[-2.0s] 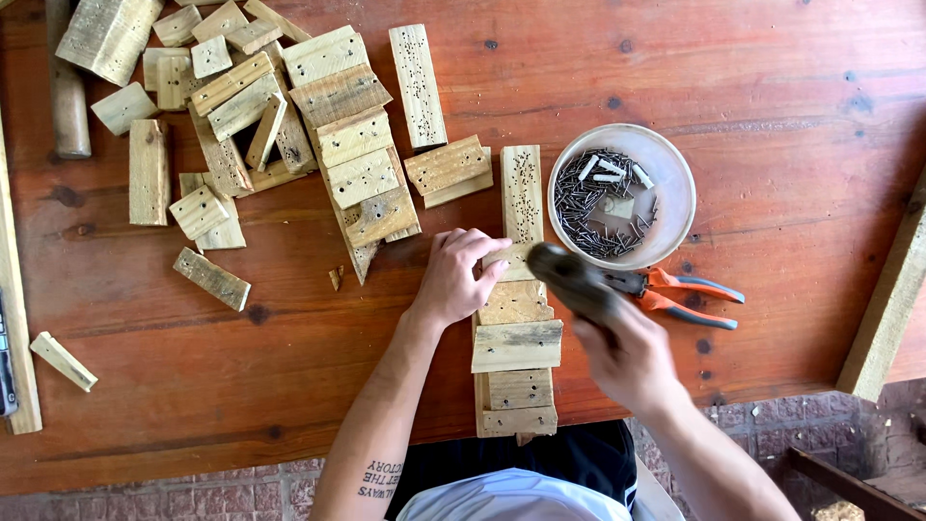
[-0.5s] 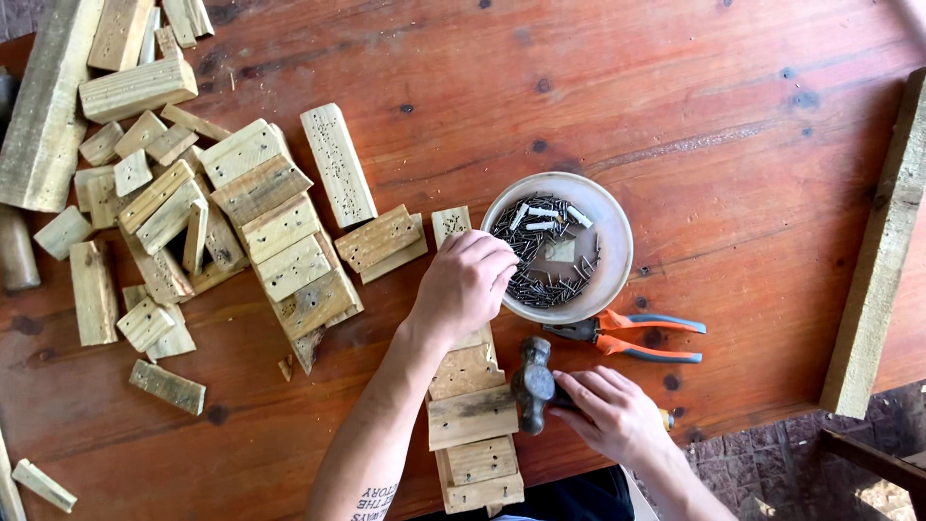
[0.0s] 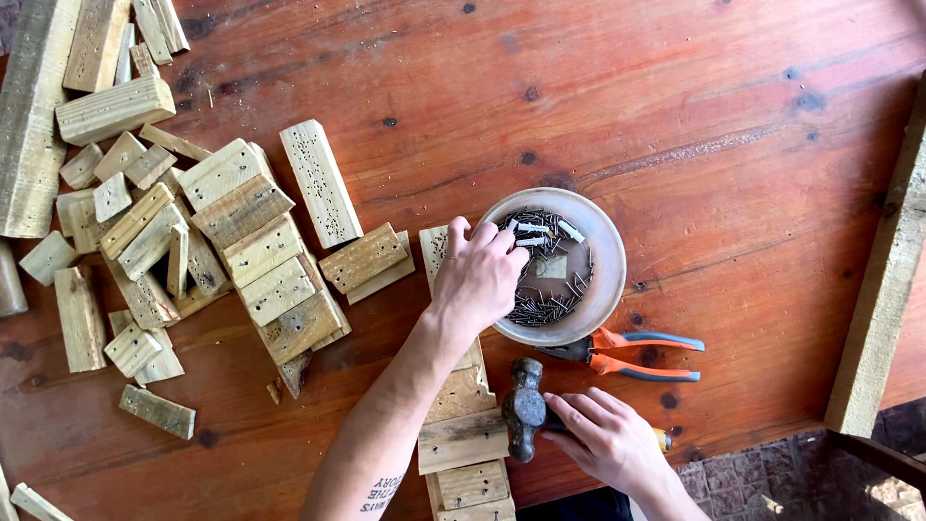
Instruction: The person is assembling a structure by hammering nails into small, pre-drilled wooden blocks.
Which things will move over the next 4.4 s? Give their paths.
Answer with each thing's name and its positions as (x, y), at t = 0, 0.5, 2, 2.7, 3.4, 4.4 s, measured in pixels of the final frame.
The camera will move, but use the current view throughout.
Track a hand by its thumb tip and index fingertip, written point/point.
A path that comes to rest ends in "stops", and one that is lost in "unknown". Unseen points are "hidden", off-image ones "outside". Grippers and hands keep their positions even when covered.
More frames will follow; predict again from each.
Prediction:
left hand: (503, 265)/(512, 267) (516, 267)/(522, 253) (531, 251)/(535, 243) (461, 337)/(463, 336) (409, 364)/(424, 356) (431, 362)/(421, 351)

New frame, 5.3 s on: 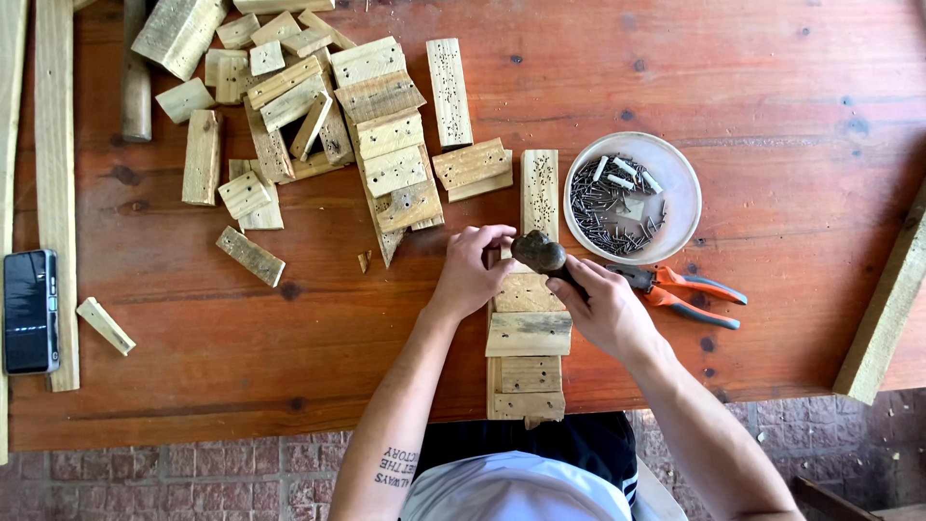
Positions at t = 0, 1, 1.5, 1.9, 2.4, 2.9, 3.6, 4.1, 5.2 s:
ball-peen hammer: (554, 265) (556, 247) (549, 271) (560, 258) (540, 270) (564, 282) (607, 320) stops
brown pre-drilled wooden block: (469, 164) (469, 164) (469, 164) (469, 164) (469, 164) (469, 164) (481, 164) (481, 175) (488, 180)
grayish-tan wooden block: (480, 185) (480, 185) (480, 185) (480, 185) (480, 185) (480, 185) (480, 185) (480, 185) (502, 192)
left hand: (513, 266)/(514, 235) (498, 267)/(504, 239) (493, 267)/(503, 239) (489, 268)/(500, 240) (490, 269)/(500, 238) (490, 270)/(504, 241) (466, 189)/(468, 161) (469, 194)/(462, 177) (494, 205)/(472, 170)
right hand: (550, 283)/(553, 260) (556, 272)/(559, 249) (552, 286)/(556, 277) (560, 277)/(561, 260) (541, 285)/(544, 271) (562, 300)/(565, 277) (602, 335)/(611, 309) stops

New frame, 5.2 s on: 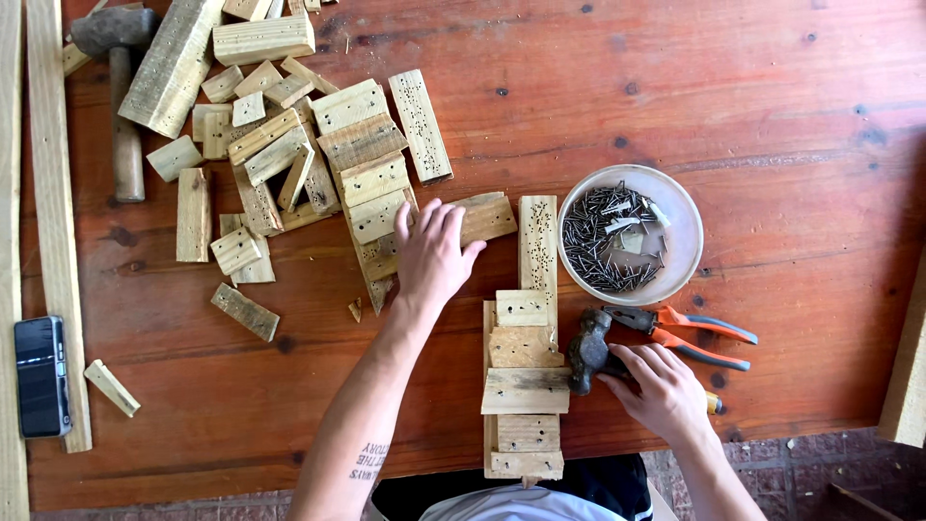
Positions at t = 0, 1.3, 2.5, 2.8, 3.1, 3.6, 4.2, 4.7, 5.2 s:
pale wooden slat with many holes: (420, 126) (437, 159) (504, 222) stops
brown pre-drilled wooden block: (477, 216) hidden (449, 309) (449, 306) (514, 264) (526, 268) (533, 268) stops
grayish-tan wooden block: (492, 230) (454, 343) (436, 300) stops
left hand: (485, 241)/(460, 208) (488, 224)/(458, 196) (448, 313)/(432, 284) (444, 332)/(432, 296) (496, 290)/(499, 272) (506, 277)/(520, 266) (580, 250)/(579, 250) (582, 248)/(586, 239) (585, 236)/(587, 238)

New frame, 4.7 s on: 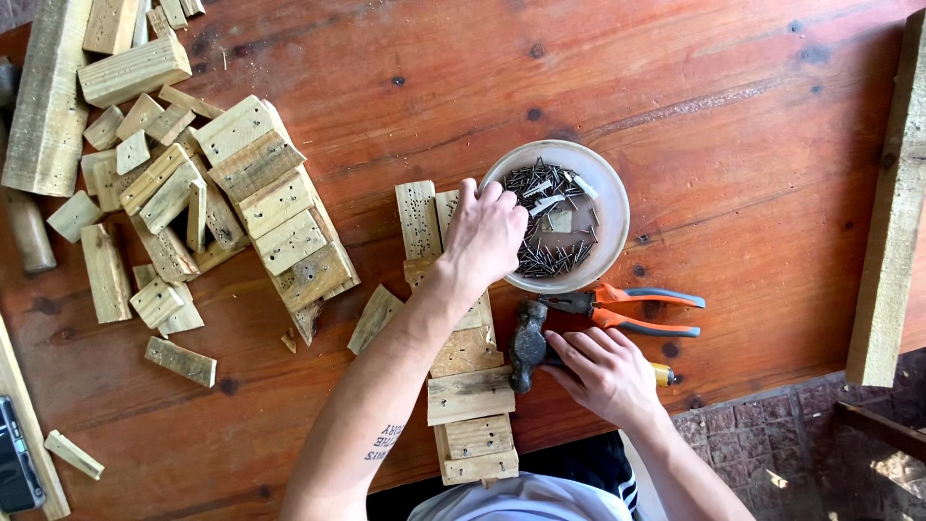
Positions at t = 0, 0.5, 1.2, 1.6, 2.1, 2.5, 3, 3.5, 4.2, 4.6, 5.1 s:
ball-peen hammer: (548, 350) (548, 349) (548, 350) (547, 350) (548, 347) (552, 318) (543, 310) (498, 288) (548, 278) (516, 270) (540, 347)
left hand: (509, 238)/(513, 227) (508, 226)/(512, 227) (509, 243)/(524, 245) (460, 266)/(466, 266) (465, 266)/(471, 267) (468, 268)/(471, 269) (470, 268)/(473, 241) (468, 276)/(463, 231) (447, 279)/(447, 261) (450, 281)/(451, 260) (468, 272)/(466, 259)
right hand: (547, 361)/(546, 334) (547, 361)/(547, 334) (548, 361)/(548, 335) (545, 363)/(547, 338) (545, 364)/(546, 335) (543, 337)/(547, 307) (534, 329)/(539, 305) (493, 309)/(496, 280) (540, 305)/(544, 318) (512, 292)/(522, 281) (542, 361)/(543, 332)

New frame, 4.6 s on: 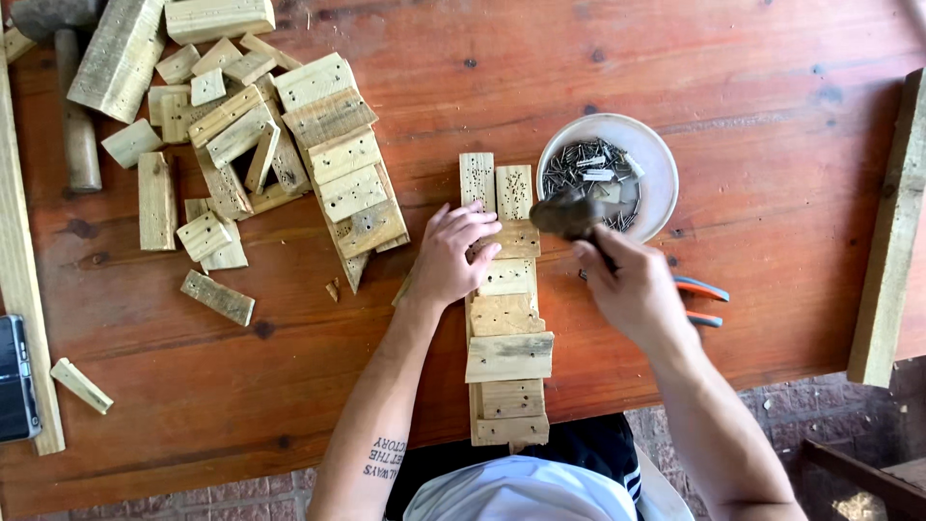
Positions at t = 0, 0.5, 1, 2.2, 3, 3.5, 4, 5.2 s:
ball-peen hammer: (582, 229) (590, 308) (594, 324) (593, 320) (585, 303) (533, 240) (518, 231) (568, 277)
left hand: (499, 247)/(503, 226) (522, 236)/(520, 226) (564, 199)/(564, 208) (558, 195)/(577, 189) (470, 234)/(471, 234) (472, 236)/(475, 237) (465, 248)/(458, 217) (467, 253)/(482, 231)
right hand: (577, 248)/(584, 241) (590, 321)/(595, 294) (591, 336)/(599, 306) (590, 339)/(599, 306) (582, 320)/(584, 291) (530, 262)/(526, 240) (519, 253)/(523, 241) (560, 289)/(563, 262)

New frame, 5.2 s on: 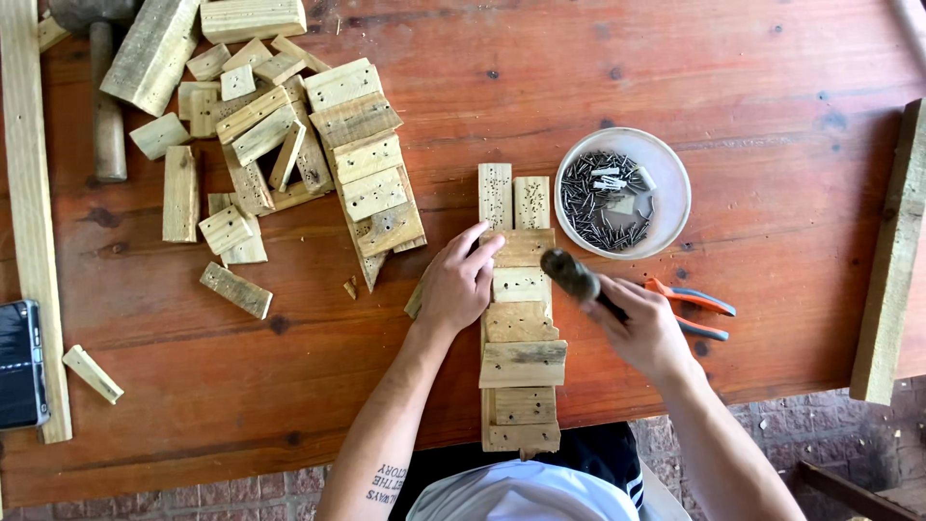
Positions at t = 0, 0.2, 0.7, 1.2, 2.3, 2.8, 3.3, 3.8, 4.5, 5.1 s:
ball-peen hammer: (586, 288) (608, 319) (611, 333) (612, 330) (614, 321) (613, 324) (613, 326) (614, 325) (608, 325) (603, 279)
nailed wooden block assembly: (519, 317) (521, 331) (521, 341) stops
brown pre-drilled wooden block: (519, 247) (516, 260) (521, 282) stops
grayish-tan wooden block: (415, 300) (415, 300) (438, 280) (531, 227) hidden hidden hidden hidden (540, 237) (540, 237)
left hand: (487, 261)/(502, 240) (485, 273)/(502, 256) (448, 308)/(435, 279) (517, 248)/(521, 244) (587, 202)/(597, 206) (583, 213)/(596, 212) (581, 212)/(593, 209) (589, 211)/(597, 205) (537, 237)/(542, 237) (541, 240)/(547, 240)
right hand: (578, 299)/(581, 273) (603, 333)/(606, 305) (611, 348)/(617, 323) (609, 344)/(617, 318) (607, 334)/(620, 308) (607, 335)/(620, 310) (607, 337)/(620, 311) (611, 337)/(620, 314) (606, 339)/(612, 314) (595, 298)/(596, 285)

